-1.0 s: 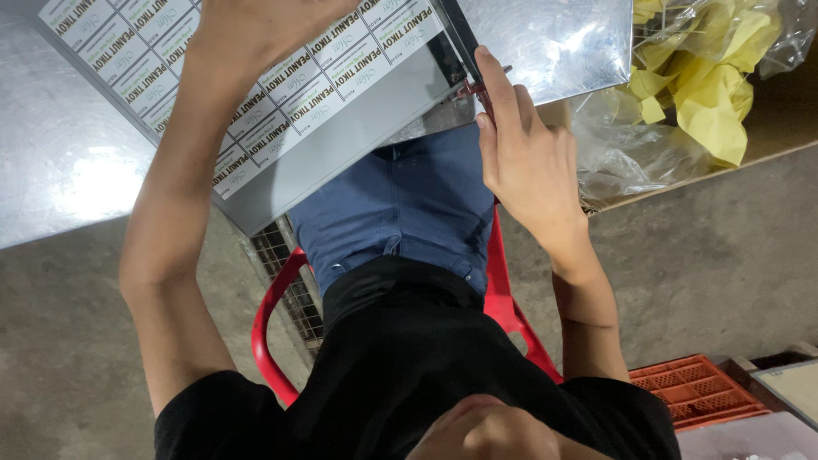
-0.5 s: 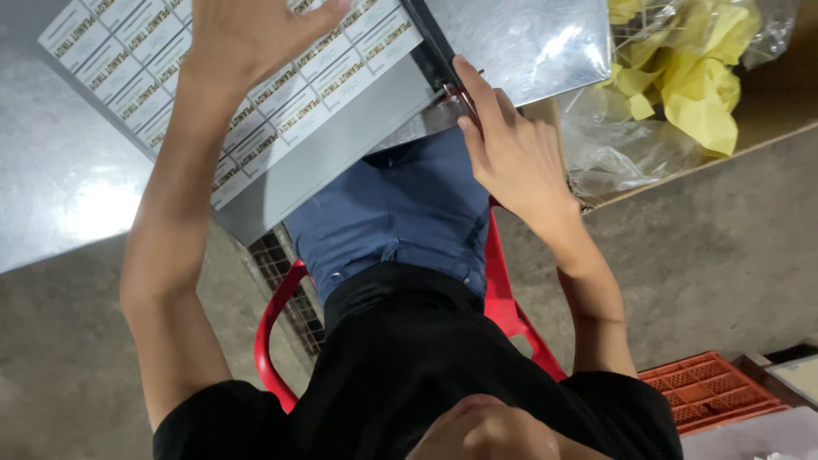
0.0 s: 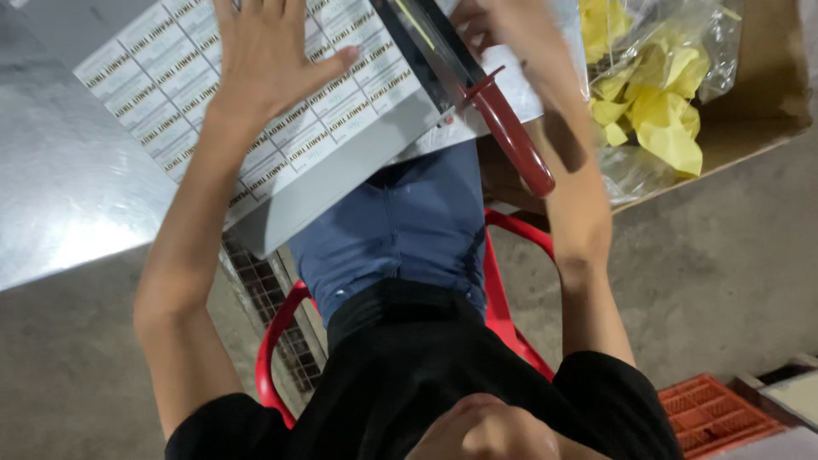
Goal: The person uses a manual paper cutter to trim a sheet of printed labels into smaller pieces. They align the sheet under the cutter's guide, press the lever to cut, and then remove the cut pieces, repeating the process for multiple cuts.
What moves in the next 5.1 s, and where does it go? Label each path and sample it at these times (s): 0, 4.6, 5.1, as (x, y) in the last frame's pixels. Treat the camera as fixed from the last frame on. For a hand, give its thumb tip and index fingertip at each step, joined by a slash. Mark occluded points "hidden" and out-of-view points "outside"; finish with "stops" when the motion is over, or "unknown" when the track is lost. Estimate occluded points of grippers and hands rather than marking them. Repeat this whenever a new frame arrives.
paper cutter lever with red handle: (460, 66) (413, 71) (411, 71)
right hand: outside/(465, 12) (427, 112)/(415, 43) (431, 125)/(417, 53)

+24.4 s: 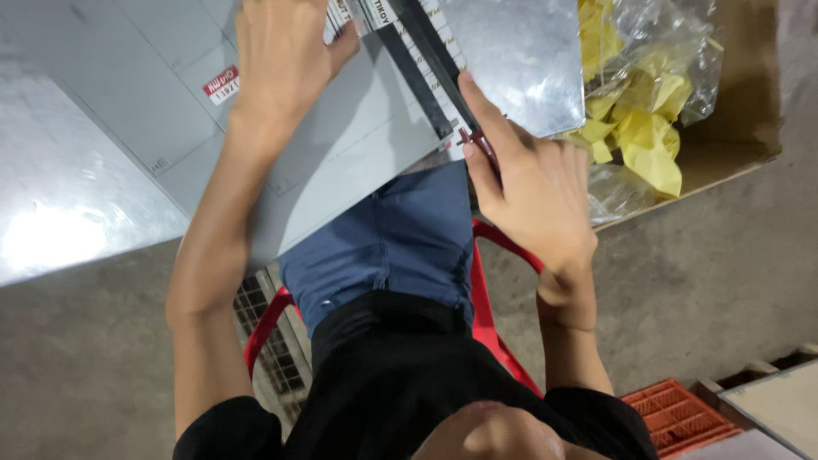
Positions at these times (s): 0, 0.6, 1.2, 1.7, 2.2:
sheet of printed labels: (426, 51) (426, 33) (428, 23) (429, 14) (417, 24)
paper cutter lever with red handle: (451, 87) (438, 88) (440, 90) (432, 86) (450, 78)
right hand: (471, 144)/(470, 72) (459, 149)/(457, 82) (460, 149)/(457, 81) (459, 153)/(459, 90) (481, 146)/(475, 77)

